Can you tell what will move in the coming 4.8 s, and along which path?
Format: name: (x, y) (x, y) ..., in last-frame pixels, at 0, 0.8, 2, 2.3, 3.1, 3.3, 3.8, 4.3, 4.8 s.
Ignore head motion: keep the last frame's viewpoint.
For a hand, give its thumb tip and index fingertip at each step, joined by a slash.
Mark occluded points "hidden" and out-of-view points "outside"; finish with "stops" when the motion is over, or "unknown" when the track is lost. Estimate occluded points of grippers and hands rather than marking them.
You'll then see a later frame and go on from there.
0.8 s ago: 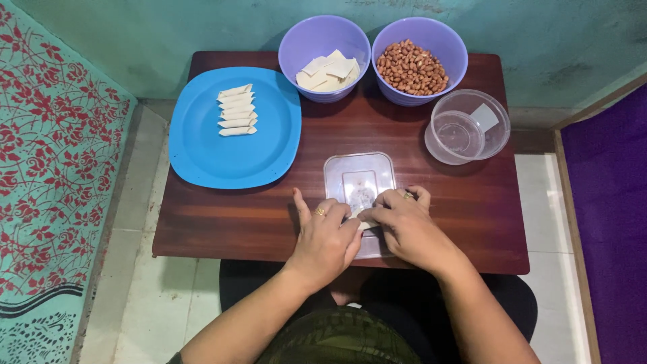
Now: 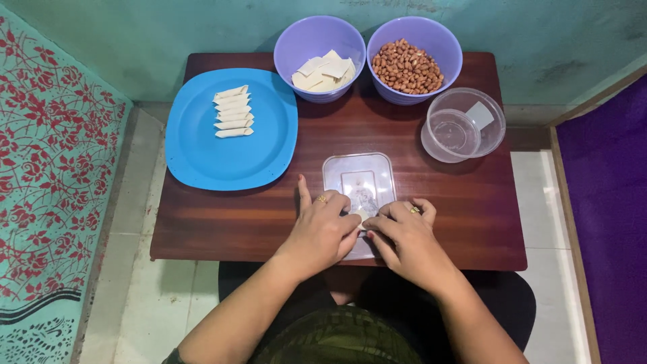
right hand: (372, 237)/(367, 228) (450, 122)/(471, 130) (384, 236)/(360, 217) (400, 247)/(373, 226) (381, 228)/(351, 218) (395, 235)/(372, 227) (389, 231)/(370, 216) (377, 231)/(359, 216) (399, 246)/(377, 231)

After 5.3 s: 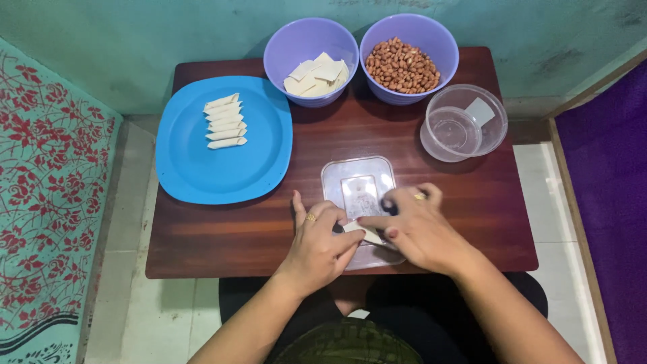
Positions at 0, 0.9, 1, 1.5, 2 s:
pale dough wrapper: (362, 234) (361, 184) stops
clear rectangular plastic lid: (361, 212) (356, 169) stops
left hand: (360, 237)/(359, 239) (358, 190)/(353, 189) (358, 189)/(351, 187) (355, 189)/(354, 183) (357, 187)/(352, 180)
right hand: (386, 234)/(364, 226) (379, 221)/(377, 172) (382, 204)/(377, 161) (371, 188)/(371, 178) (367, 190)/(370, 183)

